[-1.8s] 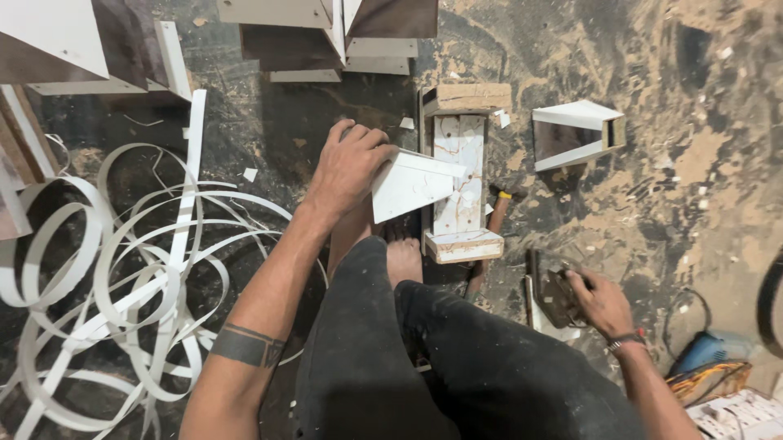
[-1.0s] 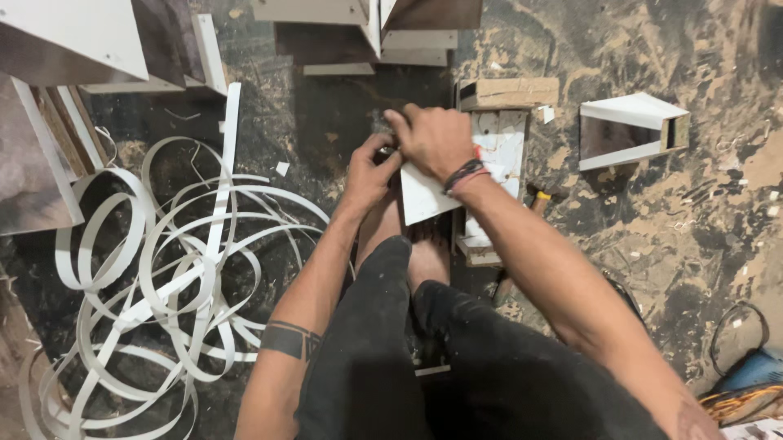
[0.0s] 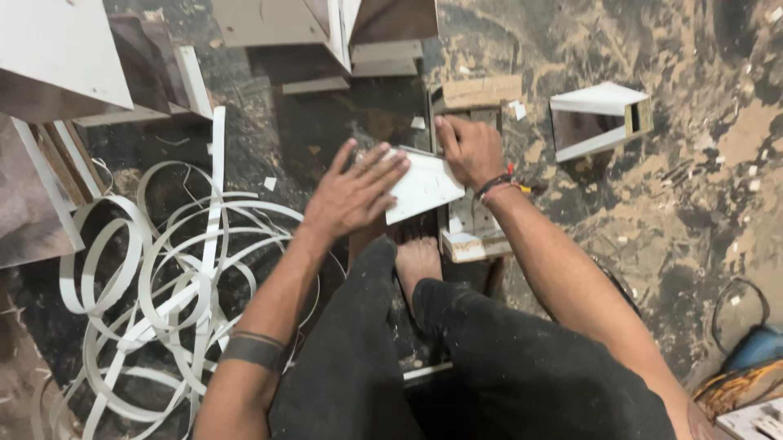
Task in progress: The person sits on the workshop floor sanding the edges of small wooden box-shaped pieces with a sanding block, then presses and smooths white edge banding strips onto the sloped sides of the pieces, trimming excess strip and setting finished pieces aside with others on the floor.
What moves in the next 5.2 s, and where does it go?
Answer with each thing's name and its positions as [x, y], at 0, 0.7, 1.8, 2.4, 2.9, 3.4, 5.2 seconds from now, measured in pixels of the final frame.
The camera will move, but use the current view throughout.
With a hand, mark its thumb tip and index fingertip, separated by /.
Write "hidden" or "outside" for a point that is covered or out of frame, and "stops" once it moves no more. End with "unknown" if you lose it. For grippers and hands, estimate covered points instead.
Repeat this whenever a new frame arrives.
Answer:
long tangled white edge banding strip: [165, 306] [165, 306] [165, 306] [165, 306] [165, 306] [163, 324] hidden
left hand: [399, 201]/[409, 162] [388, 156]/[386, 143] [392, 151]/[392, 141] [386, 151]/[389, 143] [378, 149]/[377, 135] [234, 182]/[214, 171] unknown
right hand: [439, 119]/[443, 137] [476, 103]/[460, 131] [471, 160]/[473, 157] [383, 128]/[399, 133] [441, 115]/[449, 132] [478, 133]/[469, 148] [488, 172]/[477, 182]

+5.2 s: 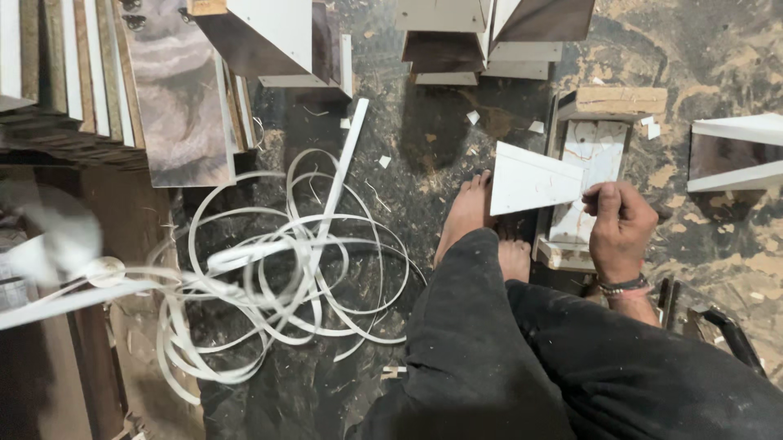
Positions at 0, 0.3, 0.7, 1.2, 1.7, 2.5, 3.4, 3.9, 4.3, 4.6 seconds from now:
clothes iron with black handle: [722, 341] [722, 341] [722, 341] [722, 341] [722, 341] [716, 344] [624, 229] [596, 226] [559, 222] [537, 219]
long tangled white edge banding strip: hidden [259, 262] [293, 243] [290, 237] [293, 237] [290, 241] [274, 246] [270, 252] stops
right hand: [606, 184]/[590, 194] [585, 182]/[570, 188] [574, 208]/[574, 198] [580, 201]/[589, 193] [579, 197]/[582, 189] [725, 334]/[740, 333] [629, 228]/[674, 234] [599, 219]/[641, 220] [564, 217]/[603, 208] [539, 214]/[578, 210]

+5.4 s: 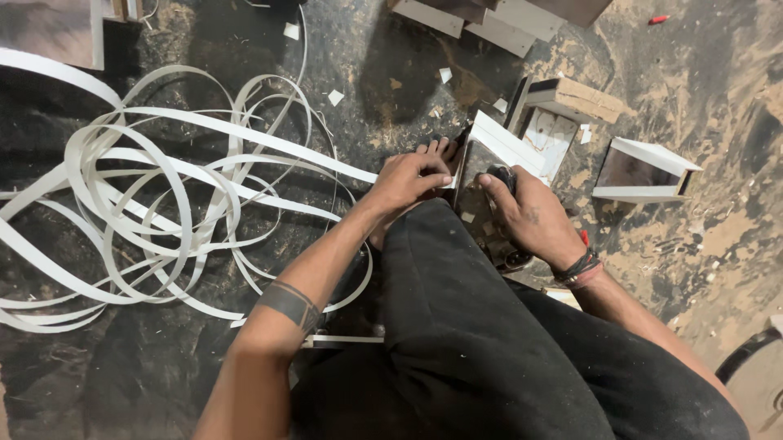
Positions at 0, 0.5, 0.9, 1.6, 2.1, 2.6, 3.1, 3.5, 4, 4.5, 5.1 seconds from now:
tapered wooden box with white and brown sides: [502, 149] [502, 149] [502, 149] [502, 149] [502, 149] [502, 149] [502, 149] [502, 149] [499, 158] [490, 157] [482, 158]
clothes iron with black handle: [487, 198] [485, 194] [484, 194] [485, 195] [490, 199] [516, 204] [560, 219] [586, 261] [562, 321] [603, 324] [603, 324]
long tangled white edge banding strip: [159, 196] [150, 196] [151, 196] [147, 198] [152, 197] [158, 197] [167, 194] [184, 190] [190, 187] [161, 190] [169, 193]
left hand: [447, 181]/[446, 179] [451, 179]/[443, 179] [436, 197]/[435, 192] [435, 186]/[437, 181] [446, 186]/[445, 184] [445, 187]/[441, 183] [442, 183]/[436, 179] [441, 181]/[440, 159] [444, 192]/[444, 177] [425, 184]/[423, 162] [434, 184]/[433, 173]
right hand: [486, 179]/[503, 191] [487, 174]/[500, 193] [486, 176]/[498, 195] [480, 179]/[500, 194] [485, 183]/[512, 195] [509, 201]/[535, 190] [546, 217]/[565, 214] [590, 243]/[591, 249] [558, 309]/[559, 317] [440, 148]/[454, 125] [517, 117]/[499, 126]

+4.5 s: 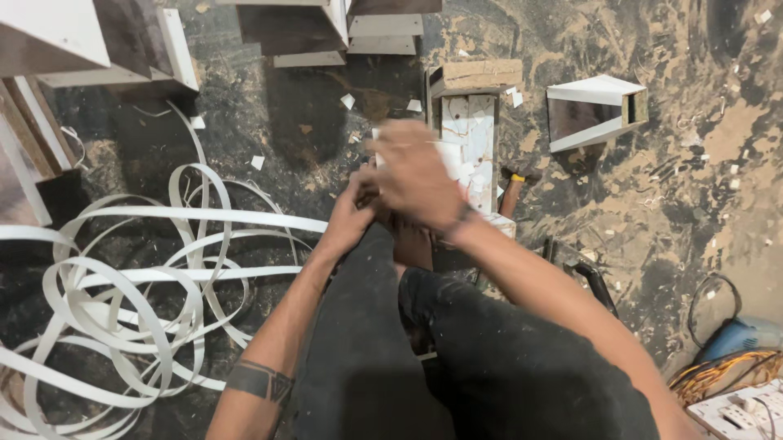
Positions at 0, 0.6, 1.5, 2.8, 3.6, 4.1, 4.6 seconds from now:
left hand: [384, 200]/[378, 180] [387, 200]/[386, 189] [387, 200]/[385, 181] [433, 181]/[368, 110] [380, 196]/[382, 183] [388, 200]/[386, 182] [394, 199]/[387, 174]
right hand: [366, 171]/[369, 144] [435, 110]/[428, 123] [454, 96]/[443, 103] [440, 127]/[441, 125] [473, 162]/[469, 161] [455, 169]/[468, 171] [474, 175]/[481, 184]

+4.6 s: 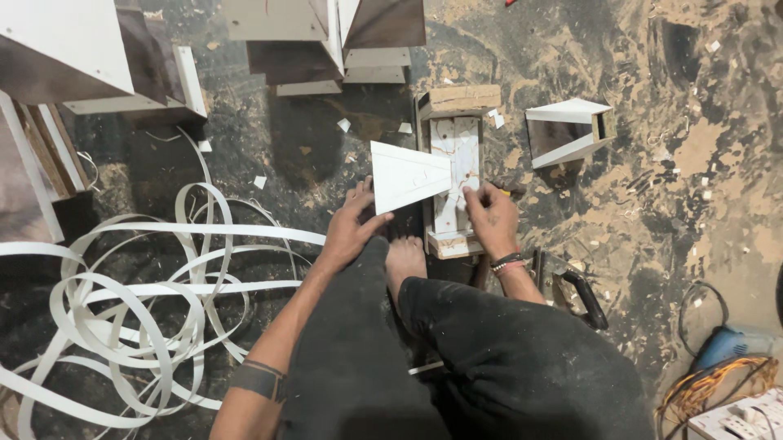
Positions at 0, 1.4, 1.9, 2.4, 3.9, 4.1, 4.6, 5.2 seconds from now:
tapered wooden box with white and brown sides: [407, 176] [403, 220] [389, 222] [385, 217] [400, 225] [404, 227] [411, 226] [405, 232]
left hand: [389, 215]/[382, 192] [360, 193]/[376, 209] [349, 195]/[370, 203] [342, 195]/[364, 202] [366, 194]/[382, 187] [367, 192]/[383, 190] [372, 197]/[379, 184] [375, 205]/[379, 183]
right hand: [463, 192]/[471, 201] [450, 214]/[453, 195] [452, 216]/[449, 225] [420, 255]/[437, 183] [430, 268]/[442, 183] [430, 290]/[452, 194] [434, 284]/[457, 189] [441, 246]/[451, 194]

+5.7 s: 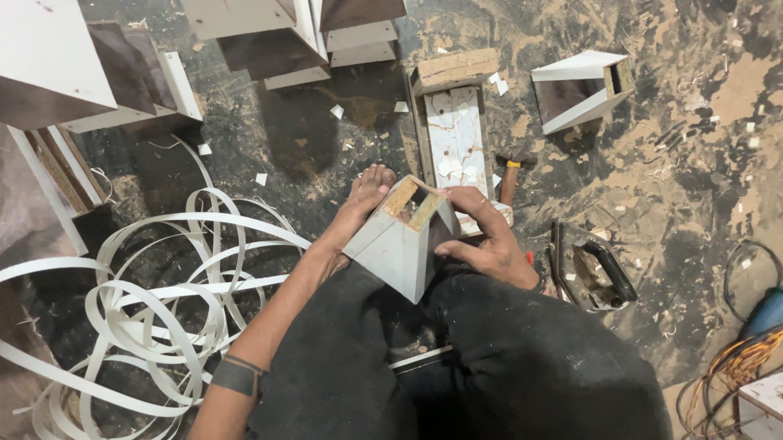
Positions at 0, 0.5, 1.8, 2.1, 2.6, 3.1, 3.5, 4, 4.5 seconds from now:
tapered wooden box with white and brown sides: [404, 237] [409, 240] [379, 225] [374, 233] [391, 225] [394, 200] [404, 202] [420, 217] [373, 255]
left hand: [381, 187]/[395, 181] [398, 214]/[405, 210] [366, 207]/[370, 174] [355, 198]/[361, 183] [378, 177]/[381, 177] [370, 140]/[383, 143] [377, 135]/[391, 137] [367, 128]/[387, 129] [271, 113]/[312, 102]
right hand: [437, 253]/[443, 196] [459, 206]/[457, 195] [411, 215]/[409, 181] [408, 221]/[403, 188] [415, 204]/[414, 186] [425, 165]/[426, 157] [464, 94]/[459, 100] outside [501, 84]/[517, 48]

